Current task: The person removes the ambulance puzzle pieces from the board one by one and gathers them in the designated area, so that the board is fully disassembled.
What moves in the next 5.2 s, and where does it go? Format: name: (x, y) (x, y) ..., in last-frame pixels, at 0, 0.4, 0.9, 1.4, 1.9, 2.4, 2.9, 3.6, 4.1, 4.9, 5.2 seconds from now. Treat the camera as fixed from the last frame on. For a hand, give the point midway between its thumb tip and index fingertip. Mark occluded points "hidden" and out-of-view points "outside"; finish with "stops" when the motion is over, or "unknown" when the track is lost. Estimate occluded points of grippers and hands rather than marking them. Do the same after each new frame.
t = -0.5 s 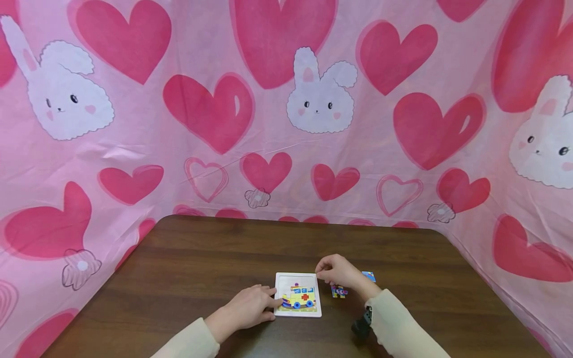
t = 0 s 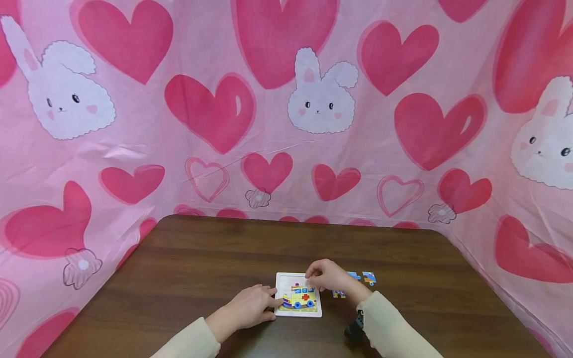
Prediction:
yellow puzzle piece with siren and window: (297, 291) (297, 291) (297, 291) (296, 291) (298, 290) (299, 288) (306, 286) (320, 283) (335, 282) (355, 290) (356, 292)
right hand: (306, 285) (300, 291) (297, 292) (297, 292) (298, 288) (300, 286) (306, 283) (322, 279) (337, 279) (358, 284) (359, 287)

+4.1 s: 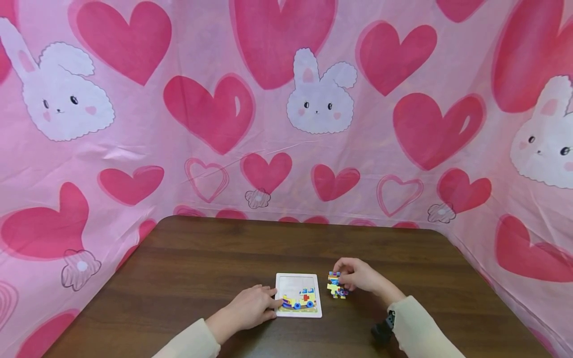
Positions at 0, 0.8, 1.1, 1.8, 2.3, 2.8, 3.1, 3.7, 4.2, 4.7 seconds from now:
yellow puzzle piece with siren and window: (334, 282) (354, 291) stops
right hand: (337, 279) (357, 285) (359, 288) (358, 288) (357, 286) (344, 281) (334, 283) (317, 290) (307, 295) (306, 299)

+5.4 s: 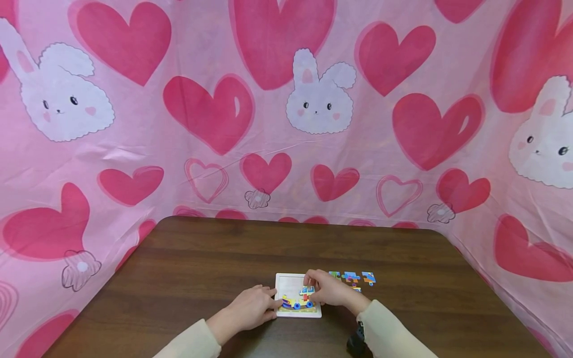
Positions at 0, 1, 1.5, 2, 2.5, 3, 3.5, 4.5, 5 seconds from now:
puzzle piece with red cross and windows: (308, 292) (309, 292) (309, 292) (318, 286) (334, 281) (350, 281) (364, 284) (373, 293) (374, 293)
right hand: (306, 297) (311, 292) (312, 292) (322, 284) (338, 279) (355, 280) (368, 283) (380, 293) (379, 292)

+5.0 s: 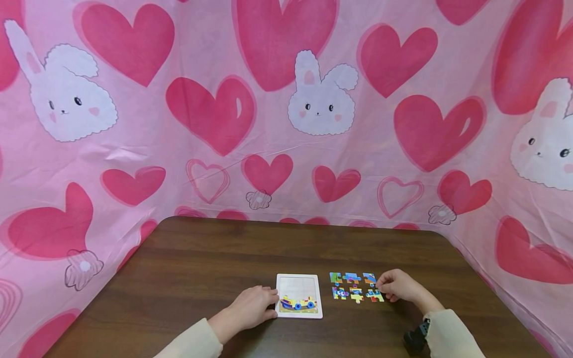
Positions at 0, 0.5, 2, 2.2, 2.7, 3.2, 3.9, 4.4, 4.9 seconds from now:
right hand: (380, 293) (371, 285) (313, 286) (307, 290) (291, 299) (287, 304) (288, 303) (288, 300) (288, 297)

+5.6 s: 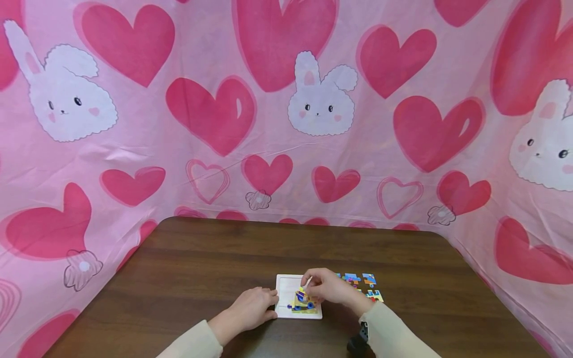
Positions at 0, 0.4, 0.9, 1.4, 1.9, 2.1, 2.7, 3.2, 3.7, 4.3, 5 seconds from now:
corner puzzle piece with ambulance bumper: (301, 297) (312, 298) (330, 299) (341, 306) (343, 311) stops
right hand: (302, 293) (315, 294) (333, 296) (345, 304) (347, 308) (347, 308) (347, 307) (341, 302) (326, 297) (307, 302) (303, 309)

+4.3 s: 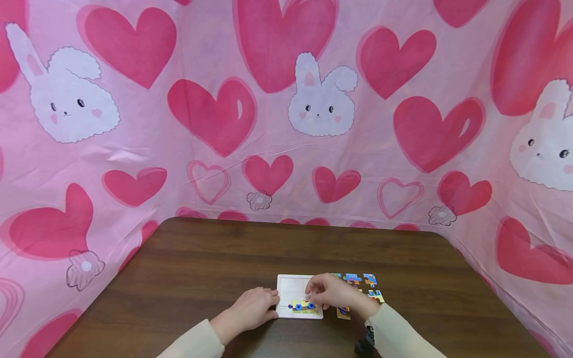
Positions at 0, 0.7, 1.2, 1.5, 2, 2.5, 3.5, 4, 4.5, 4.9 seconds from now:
yellow puzzle piece with blue wheel: (298, 307) (298, 307) (298, 307) (298, 307) (298, 307) (299, 306) (309, 300) (325, 294) (347, 298) (357, 305)
right hand: (308, 302) (303, 309) (303, 310) (305, 309) (304, 306) (303, 304) (315, 298) (332, 294) (353, 297) (364, 304)

